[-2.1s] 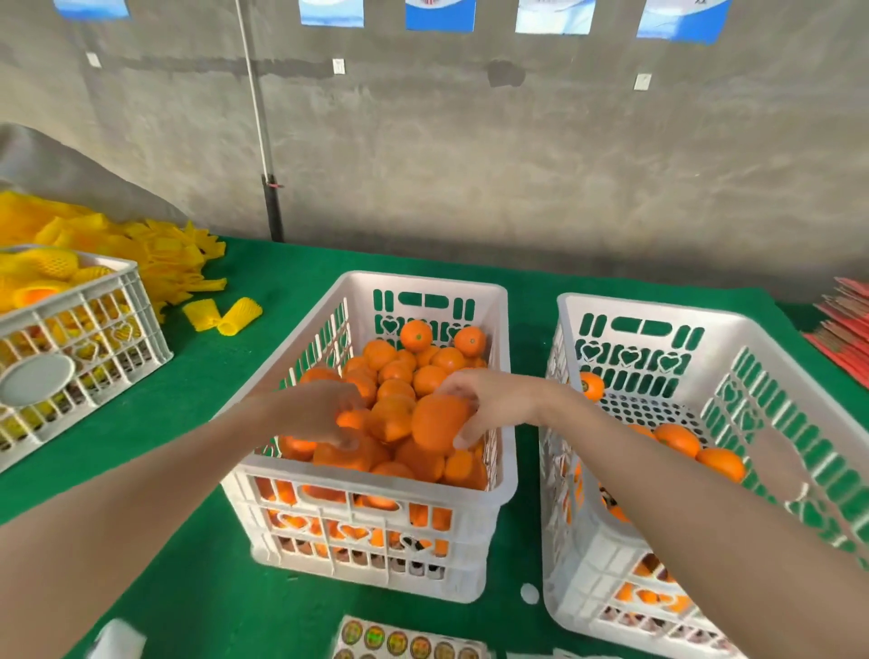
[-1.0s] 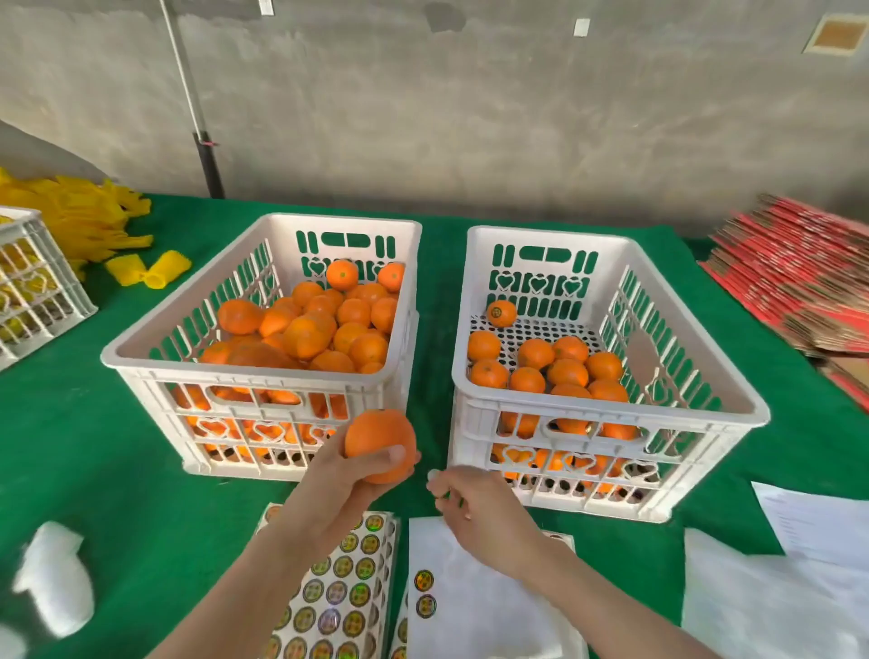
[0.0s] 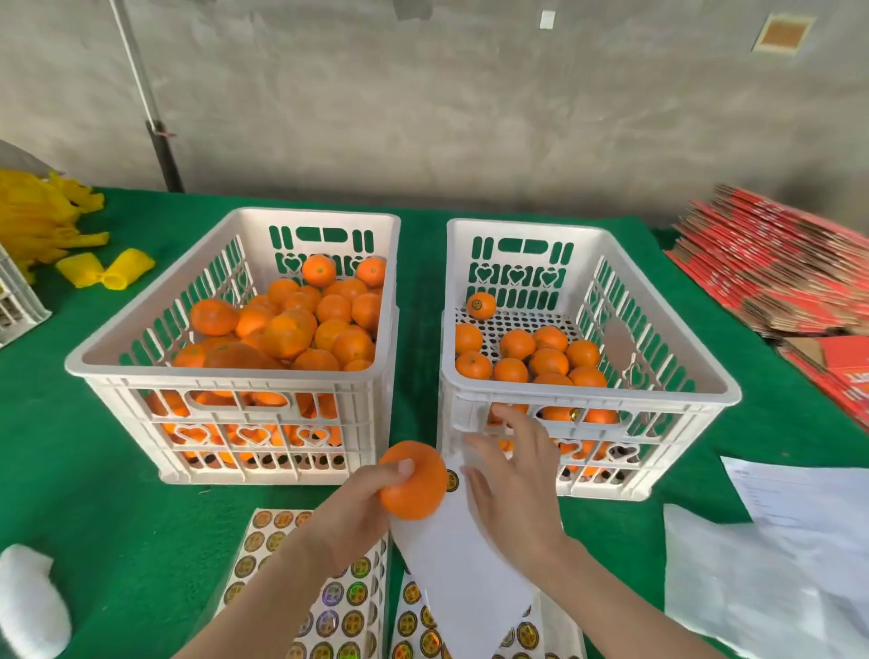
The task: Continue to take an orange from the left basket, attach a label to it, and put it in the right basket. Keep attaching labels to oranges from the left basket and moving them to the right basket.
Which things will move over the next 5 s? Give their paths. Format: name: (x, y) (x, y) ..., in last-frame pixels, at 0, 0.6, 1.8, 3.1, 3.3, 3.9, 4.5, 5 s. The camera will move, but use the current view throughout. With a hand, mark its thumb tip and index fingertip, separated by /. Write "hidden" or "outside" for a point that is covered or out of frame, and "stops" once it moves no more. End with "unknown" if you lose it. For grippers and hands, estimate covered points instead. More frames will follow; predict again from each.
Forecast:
orange: (413, 480) (404, 478) (419, 447) (494, 342) stops
nearly empty white sticker sheet: (462, 564) (423, 575) (437, 554) (444, 536) (444, 536) (434, 543) (418, 562) (447, 540)
round holographic sticker: (449, 480) (451, 482) (431, 455) hidden hidden hidden hidden hidden
round holographic sticker: hidden hidden hidden (428, 484) (428, 484) (428, 487) (439, 491) (394, 353)
left hand: (419, 478)/(434, 460) (403, 479)/(422, 455) (412, 418)/(432, 412) (392, 395)/(416, 400) (390, 397)/(412, 404) (422, 481)/(411, 489) (424, 476)/(427, 466) (434, 489)/(430, 459)
right hand: (471, 471)/(466, 445) (461, 476)/(461, 487) (426, 443)/(440, 455) (485, 349)/(483, 320) (484, 237)/(481, 229) (434, 508)/(420, 480) (447, 486)/(443, 487) (404, 377)/(399, 360)

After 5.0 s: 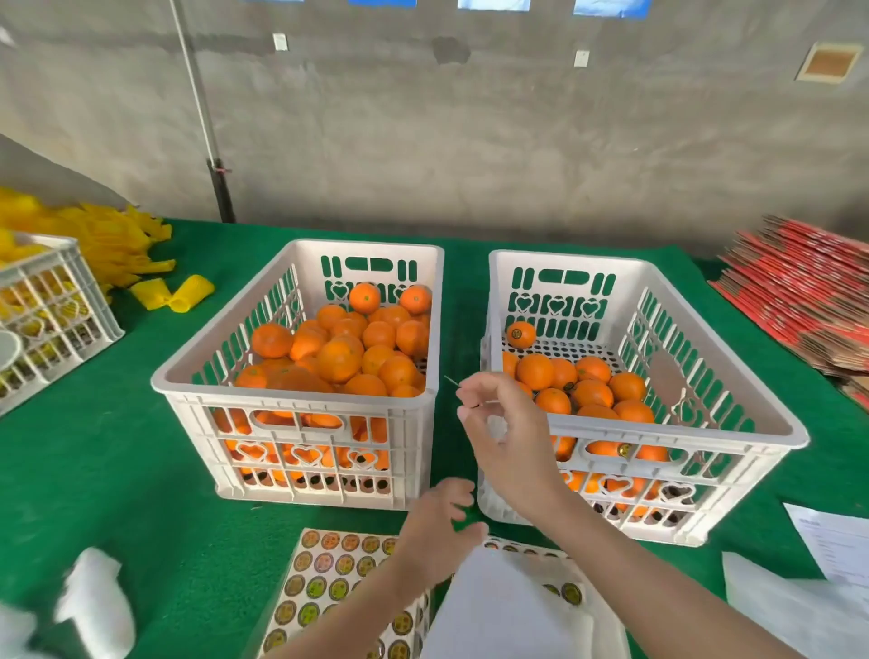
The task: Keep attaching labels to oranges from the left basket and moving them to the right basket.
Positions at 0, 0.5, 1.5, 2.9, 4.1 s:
orange: (339, 359) (338, 351) (391, 321) (434, 361) hidden
round holographic sticker: (452, 382) (377, 294) (431, 317) (451, 358) hidden
left hand: (480, 518)/(476, 487) (324, 348)/(327, 321) (400, 358)/(396, 282) (446, 350)/(457, 326) (527, 365)/(533, 362)
right hand: (459, 405)/(457, 389) (384, 355)/(377, 294) (438, 315)/(424, 323) (451, 347)/(458, 355) (596, 328)/(598, 302)

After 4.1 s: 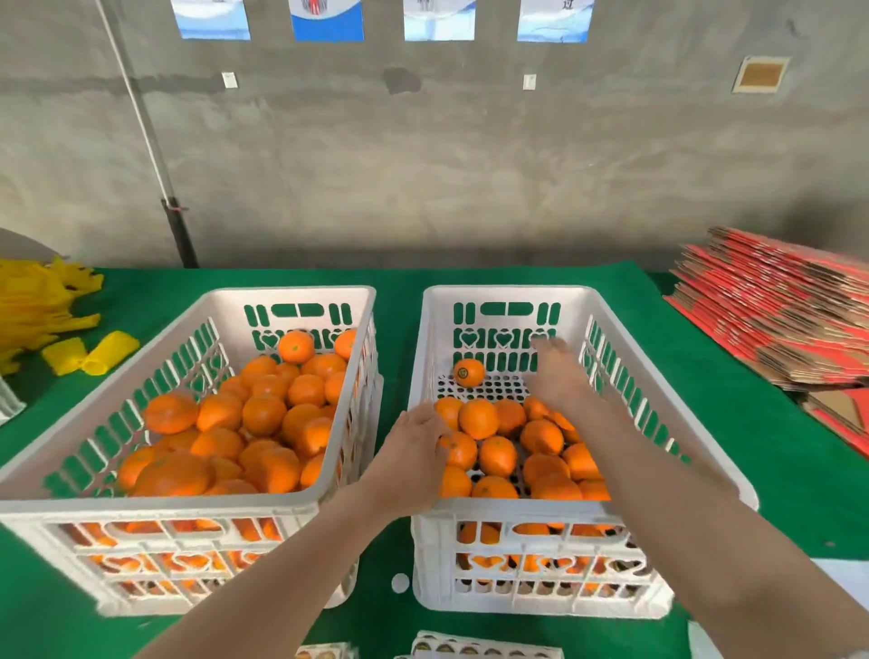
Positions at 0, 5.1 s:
left hand: (446, 431)/(456, 425) (168, 447)/(180, 423)
right hand: (533, 371)/(534, 341) (260, 409)/(253, 351)

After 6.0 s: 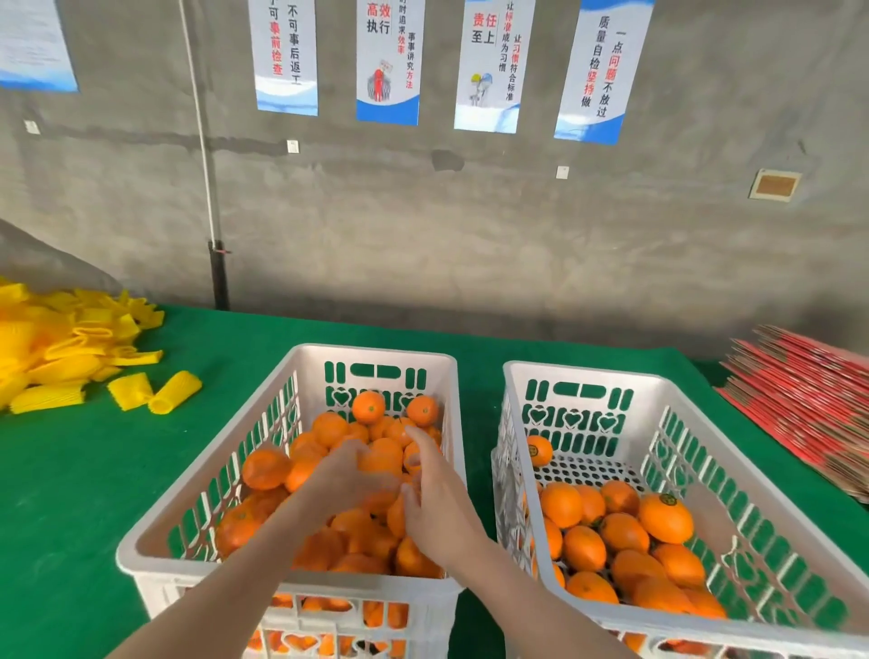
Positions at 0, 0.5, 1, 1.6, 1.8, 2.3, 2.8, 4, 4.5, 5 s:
orange: hidden (447, 487) (523, 534) (503, 509) (513, 510) (521, 513) (513, 511) hidden (552, 470) (552, 470)
round holographic sticker: (474, 420) (529, 410) (616, 444) (643, 517) (617, 554) (590, 539) (572, 526) hidden hidden hidden
right hand: (396, 478)/(400, 419) (459, 542)/(528, 419) (577, 607)/(598, 440) (650, 523)/(631, 527) (622, 547)/(605, 561) (589, 534)/(594, 559) (566, 514)/(610, 478) unknown

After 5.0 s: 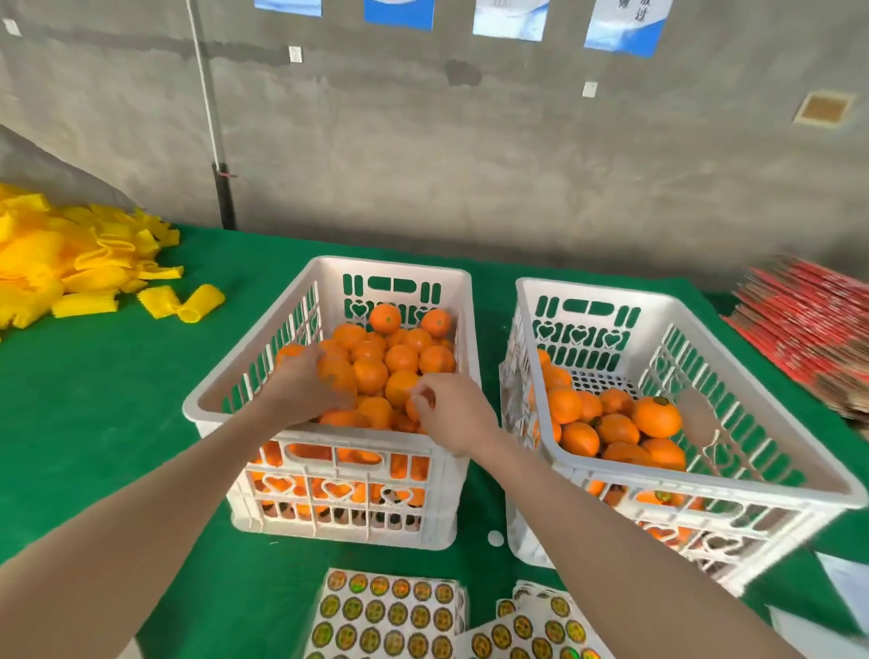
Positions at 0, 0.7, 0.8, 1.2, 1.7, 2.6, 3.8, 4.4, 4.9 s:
orange: (333, 380) (474, 559) (472, 567) (469, 572) (525, 570) (515, 571) (539, 551) (622, 363) (612, 421)
sheet of round holographic stickers: (536, 639) outside outside outside outside outside outside stops
round holographic sticker: hidden hidden hidden hidden (565, 591) (567, 578) (564, 567) (638, 361) (630, 387)
left hand: (350, 400)/(328, 359) (514, 596)/(488, 543) (510, 599)/(483, 556) (506, 605)/(477, 567) (563, 587)/(534, 553) (550, 578)/(526, 556) (556, 544)/(555, 539) (584, 404)/(583, 391) (567, 406)/(579, 402)
right hand: (417, 391)/(417, 408) (511, 630)/(501, 584) (503, 632)/(497, 599) (515, 619)/(504, 603) (567, 586)/(553, 562) (579, 583)/(581, 595) (557, 553)/(566, 509) (611, 394)/(631, 340) (613, 428)/(606, 406)

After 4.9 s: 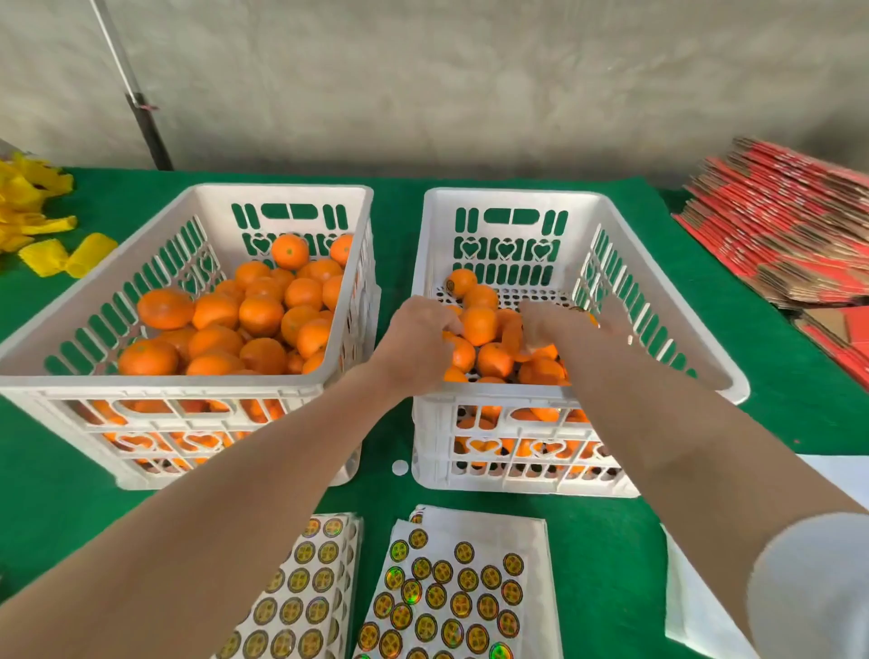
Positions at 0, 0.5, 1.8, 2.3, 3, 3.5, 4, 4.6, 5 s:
orange: hidden hidden hidden hidden (213, 284) (322, 339) (406, 391) (420, 395) (433, 384)
sheet of round holographic stickers: (444, 598) (438, 623) (452, 574) stops
round holographic sticker: (526, 298) (530, 321) stops
round holographic sticker: hidden hidden (321, 370) (257, 294) (279, 222) (336, 269) (430, 403) (438, 412) (455, 397)
left hand: (443, 326)/(460, 321) (370, 411)/(381, 402) (347, 436)/(354, 427) unknown
right hand: (515, 344)/(514, 322) (457, 517)/(449, 526) (329, 374)/(330, 372) (283, 326)/(247, 288) (248, 310)/(275, 227) (319, 371)/(320, 269) (429, 393)/(429, 414) (435, 401)/(453, 416) (430, 397)/(471, 330)

